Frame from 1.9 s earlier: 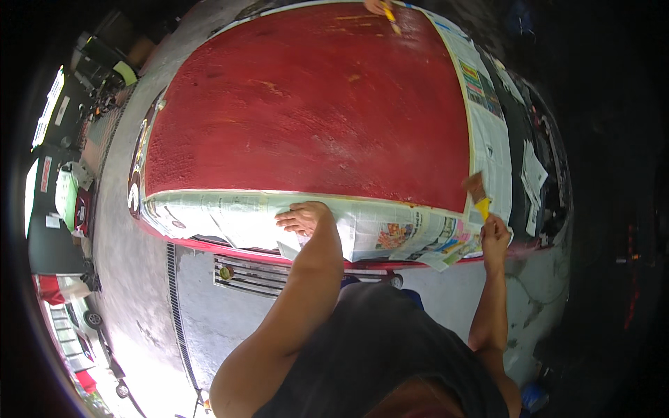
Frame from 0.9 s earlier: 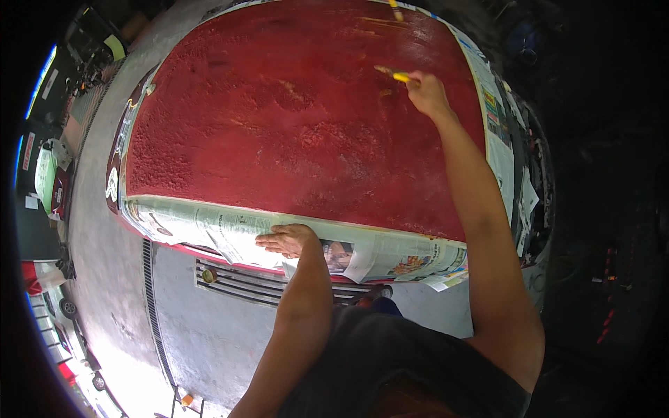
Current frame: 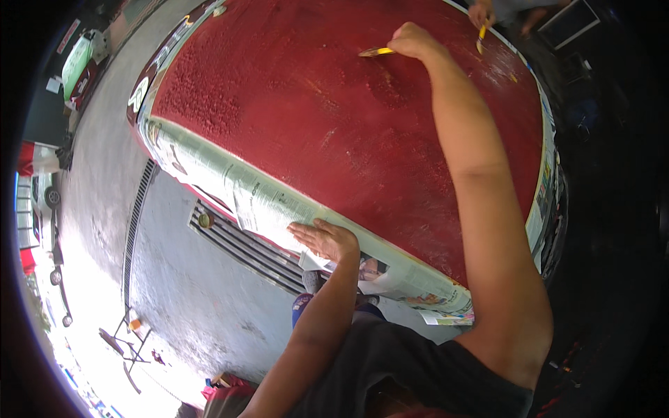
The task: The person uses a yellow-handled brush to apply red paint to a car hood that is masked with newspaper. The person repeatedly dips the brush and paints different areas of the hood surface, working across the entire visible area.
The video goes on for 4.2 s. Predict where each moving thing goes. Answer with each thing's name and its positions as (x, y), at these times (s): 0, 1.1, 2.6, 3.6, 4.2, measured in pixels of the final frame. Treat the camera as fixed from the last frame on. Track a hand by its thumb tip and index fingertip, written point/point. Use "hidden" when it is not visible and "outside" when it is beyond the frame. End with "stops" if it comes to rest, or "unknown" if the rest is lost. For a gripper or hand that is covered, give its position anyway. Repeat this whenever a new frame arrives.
yellow-handled paintbrush: (383, 50) (386, 109) (527, 239) (488, 289) (457, 285)
left hand: (314, 219)/(290, 225) (315, 217)/(291, 223) (306, 211)/(282, 219) (293, 203)/(272, 215) (296, 201)/(273, 212)
right hand: (394, 45)/(396, 45) (399, 101)/(399, 101) (527, 252)/(526, 247) (482, 303)/(487, 296) (453, 309)/(457, 299)

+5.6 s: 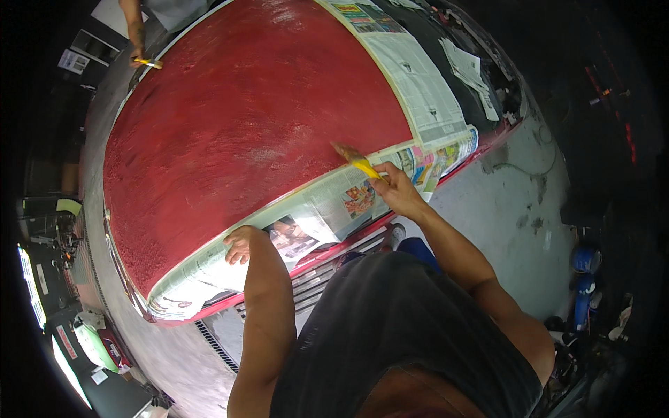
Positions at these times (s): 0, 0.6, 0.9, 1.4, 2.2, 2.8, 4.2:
yellow-handled paintbrush: (362, 165) (405, 141) (417, 159) (414, 144) (420, 156) (409, 155) (421, 161)
right hand: (376, 179)/(375, 173) (420, 151)/(414, 147) (428, 169)/(423, 163) (417, 157)/(417, 153) (428, 159)/(429, 155) (414, 169)/(416, 160) (430, 167)/(425, 174)

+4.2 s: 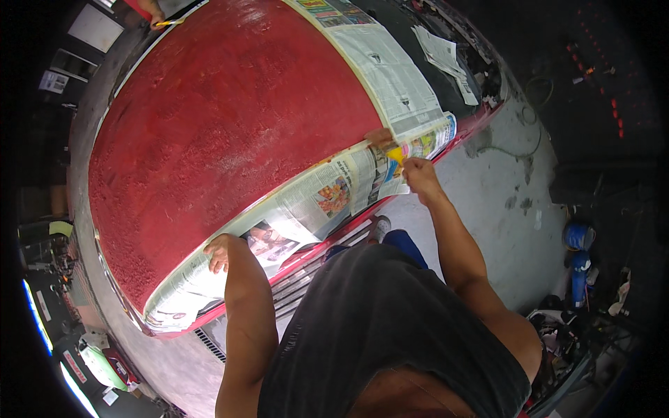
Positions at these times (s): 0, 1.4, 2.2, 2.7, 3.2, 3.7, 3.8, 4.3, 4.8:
yellow-handled paintbrush: (395, 154) (386, 145) (357, 157) (385, 145) (390, 146) (270, 196) (254, 213) (311, 174) (334, 153)
right hand: (404, 159)/(400, 166) (398, 157)/(398, 149) (367, 165)/(367, 163) (394, 155)/(392, 154) (402, 153)/(401, 151) (295, 208)/(283, 195) (283, 224)/(269, 213) (336, 192)/(324, 177) (346, 166)/(341, 150)

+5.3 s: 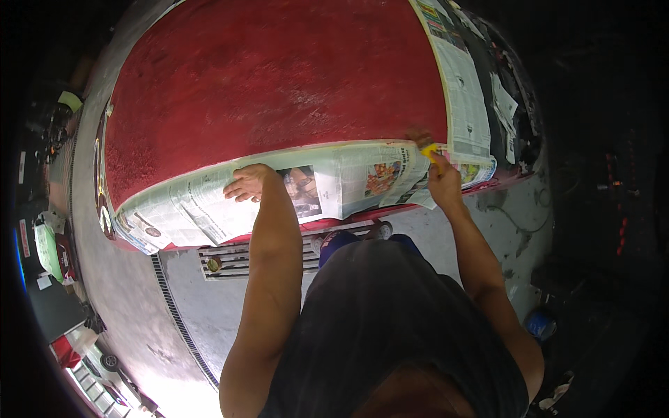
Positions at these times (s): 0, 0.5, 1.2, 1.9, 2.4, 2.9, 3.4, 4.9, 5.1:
yellow-handled paintbrush: (429, 152) (442, 153) (439, 135) (427, 141) (396, 153) (316, 108) (302, 111) (176, 162) (128, 203)
left hand: (232, 175)/(225, 193) (233, 169)/(221, 185) (234, 178)/(226, 196) (246, 167)/(233, 187) (251, 219)/(251, 211) (242, 324)/(244, 324) (270, 329)/(269, 329) (252, 319)/(252, 319) (222, 317)/(226, 316)
right hand: (432, 164)/(431, 149) (446, 165)/(447, 153) (445, 148)/(446, 138) (434, 161)/(435, 150) (403, 176)/(402, 177) (333, 129)/(330, 127) (316, 129)/(312, 126) (184, 182)/(187, 161) (139, 214)/(133, 206)

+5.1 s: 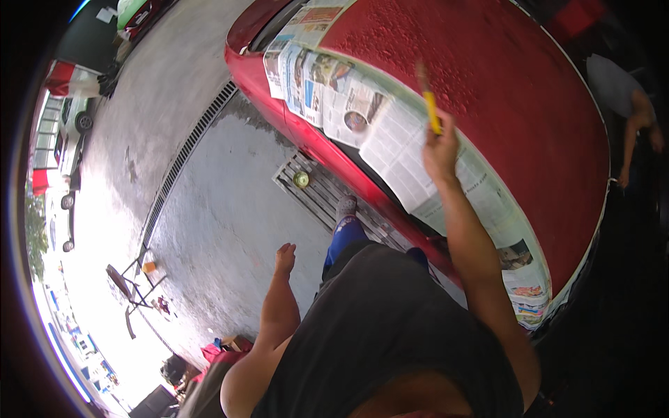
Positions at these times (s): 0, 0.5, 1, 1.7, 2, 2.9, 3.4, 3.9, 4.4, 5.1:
yellow-handled paintbrush: (430, 99) (315, 53) (315, 52) (335, 12) (334, 24) (347, 8) (360, 6) (352, 5) (350, 22) (390, 36)
left hand: (293, 246)/(291, 245) (261, 250)/(260, 250) (256, 255)/(256, 256) (281, 270)/(284, 273) (291, 274)/(293, 277) (287, 270)/(289, 273) (289, 272)/(291, 275) (288, 272)/(291, 276) (287, 268)/(289, 271) (276, 262)/(279, 264)
right hand: (428, 124)/(433, 111) (320, 75)/(319, 59) (318, 73)/(320, 56) (336, 3)/(341, 0) (335, 16)/(340, 13) (353, 4)/(358, 7) outside/(368, 3) outside/(358, 1) (356, 17)/(358, 18) (399, 39)/(401, 35)

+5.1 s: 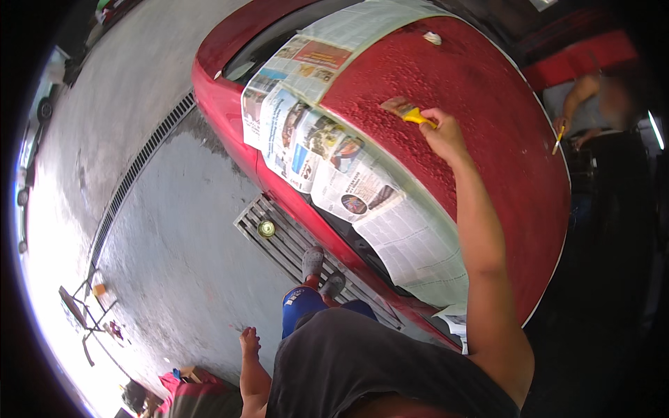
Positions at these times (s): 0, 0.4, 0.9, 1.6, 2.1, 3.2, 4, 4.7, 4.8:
yellow-handled paintbrush: (412, 115) (465, 182) (500, 227) (508, 223) (512, 221) (411, 63) (429, 30) (428, 18) (428, 19)
left hand: (253, 328)/(256, 328) (254, 319)/(256, 319) (249, 315)/(249, 310) (262, 329)/(258, 327) (271, 239)/(265, 237) (297, 110)/(291, 106) stops
right hand: (422, 123)/(423, 115) (470, 196)/(470, 187) (500, 242)/(502, 233) (511, 240)/(512, 230) (513, 241)/(516, 232) (417, 73)/(420, 70) (429, 39)/(434, 35) (432, 18)/(437, 20) (430, 20)/(434, 21)

